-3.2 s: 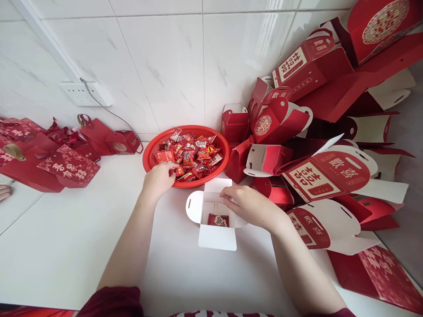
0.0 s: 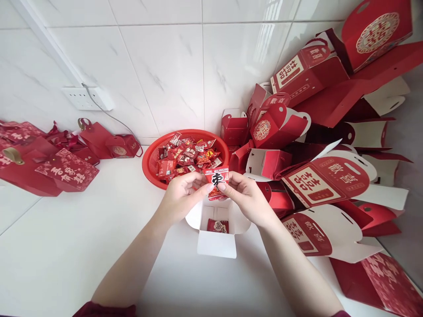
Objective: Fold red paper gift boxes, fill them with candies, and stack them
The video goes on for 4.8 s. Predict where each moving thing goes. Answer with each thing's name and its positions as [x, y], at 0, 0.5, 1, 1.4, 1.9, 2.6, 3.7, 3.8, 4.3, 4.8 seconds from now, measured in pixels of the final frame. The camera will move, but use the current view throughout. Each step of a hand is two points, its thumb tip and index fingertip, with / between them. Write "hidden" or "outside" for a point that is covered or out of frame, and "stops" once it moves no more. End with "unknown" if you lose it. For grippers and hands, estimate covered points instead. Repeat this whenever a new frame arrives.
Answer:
red candy packet with black character: [217, 181] [214, 183] [211, 185] [212, 184] [208, 186] [212, 187] [209, 217] [209, 216] [215, 217] [215, 217]
left hand: [213, 185]/[213, 183] [211, 185]/[210, 188] [211, 184]/[214, 180] [209, 181]/[207, 181] [209, 179]/[218, 178] [215, 204]/[218, 179] [204, 234]/[203, 218] [205, 225]/[206, 214] [180, 175]/[184, 174] [183, 177]/[183, 166]
right hand: [220, 184]/[215, 184] [220, 182]/[212, 185] [218, 181]/[210, 185] [219, 182]/[215, 184] [222, 184]/[224, 174] [223, 188]/[218, 180] [219, 220]/[215, 225] [217, 217]/[217, 224] [233, 200]/[230, 201] [231, 201]/[228, 200]

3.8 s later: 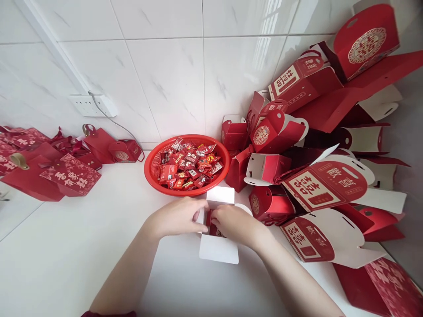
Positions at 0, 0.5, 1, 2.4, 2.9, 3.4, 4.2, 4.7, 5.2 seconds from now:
red candy with gold emblem: hidden hidden [179, 179] [215, 193] [213, 193] [216, 204] [217, 196] stops
left hand: [207, 229]/[207, 218] [182, 179]/[185, 178] [184, 181]/[185, 171] [212, 195]/[212, 197] [216, 198]/[214, 200] [220, 209]/[221, 211] [207, 193]/[202, 201] [209, 195]/[209, 208] [210, 193]/[212, 205]
right hand: [218, 221]/[219, 229] [235, 204]/[231, 205] [233, 205]/[229, 204] [221, 192]/[221, 194] [219, 195]/[222, 205] [225, 194]/[229, 212] [228, 191]/[229, 202] [230, 189]/[233, 205] [229, 188]/[233, 207]

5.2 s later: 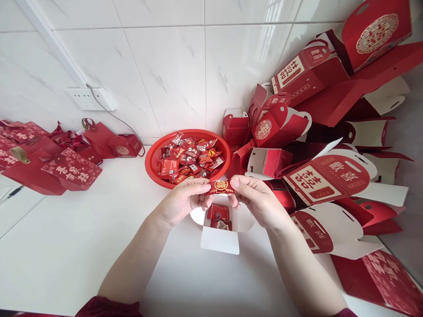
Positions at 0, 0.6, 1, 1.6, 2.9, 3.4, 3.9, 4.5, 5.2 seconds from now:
red paper gift box with white interior: [220, 219] [220, 219] [220, 219] [220, 218] [218, 224] [217, 223] [219, 221] [210, 223] [218, 218]
red candy with gold emblem: [221, 186] [216, 195] [219, 212] [214, 220] [207, 220] [207, 220] hidden hidden hidden
left hand: [211, 186]/[213, 198] [211, 194]/[203, 204] [199, 188]/[195, 195] [201, 202]/[184, 205] [199, 222]/[209, 220] [202, 233]/[208, 220] [205, 227]/[207, 217] [197, 221]/[210, 185] [209, 211]/[226, 197]
right hand: [231, 180]/[234, 200] [222, 192]/[216, 182] [223, 211]/[218, 214] [217, 222]/[212, 232] [239, 192]/[230, 187] [235, 197]/[232, 200] [226, 207]/[224, 209] [218, 218]/[231, 218] [240, 227]/[237, 216]

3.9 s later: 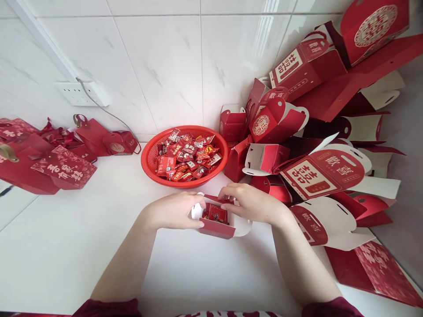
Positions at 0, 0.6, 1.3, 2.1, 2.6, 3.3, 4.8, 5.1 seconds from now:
red paper gift box with white interior: [217, 217] [207, 220] [216, 214] [212, 212] [219, 210] [222, 216] [130, 205] [125, 198]
left hand: [203, 224]/[204, 213] [195, 218]/[207, 181] [206, 207]/[223, 193] [210, 202]/[220, 195] [229, 223]/[223, 190] [228, 215]/[234, 193] [141, 209]/[136, 192] [131, 201]/[125, 188]
right hand: [223, 203]/[222, 205] [215, 214]/[228, 214] [237, 223]/[234, 212] [221, 207]/[236, 216] [223, 212]/[236, 222] [227, 205]/[235, 212] [228, 224]/[231, 231] [228, 223]/[231, 231]

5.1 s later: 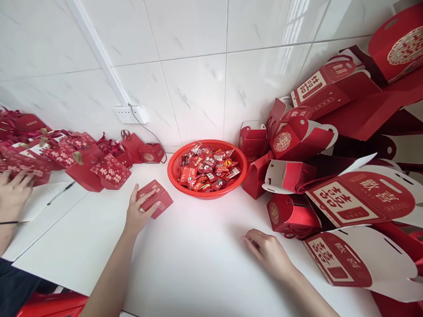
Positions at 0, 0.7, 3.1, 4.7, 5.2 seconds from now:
red paper gift box with white interior: [155, 199] [135, 134] hidden [143, 141] [143, 141]
left hand: [158, 202]/[154, 191] [142, 133]/[128, 131] unknown
right hand: [246, 238]/[250, 247] [245, 234]/[251, 245] [244, 231]/[251, 243] [245, 227]/[248, 238] [307, 214]/[302, 207]

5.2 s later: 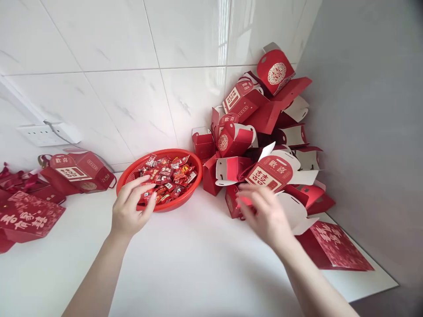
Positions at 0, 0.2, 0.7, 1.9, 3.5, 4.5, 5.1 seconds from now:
red paper gift box with cord handle: [270, 174] [270, 175] [222, 181] [201, 239] [196, 228] [206, 234] [206, 235]
left hand: [155, 197]/[155, 187] [165, 205]/[171, 203] [153, 220]/[158, 221] [177, 235]/[171, 248] [193, 240]/[180, 254] unknown
right hand: [242, 202]/[238, 198] [275, 172]/[285, 156] [249, 212]/[244, 212] unknown

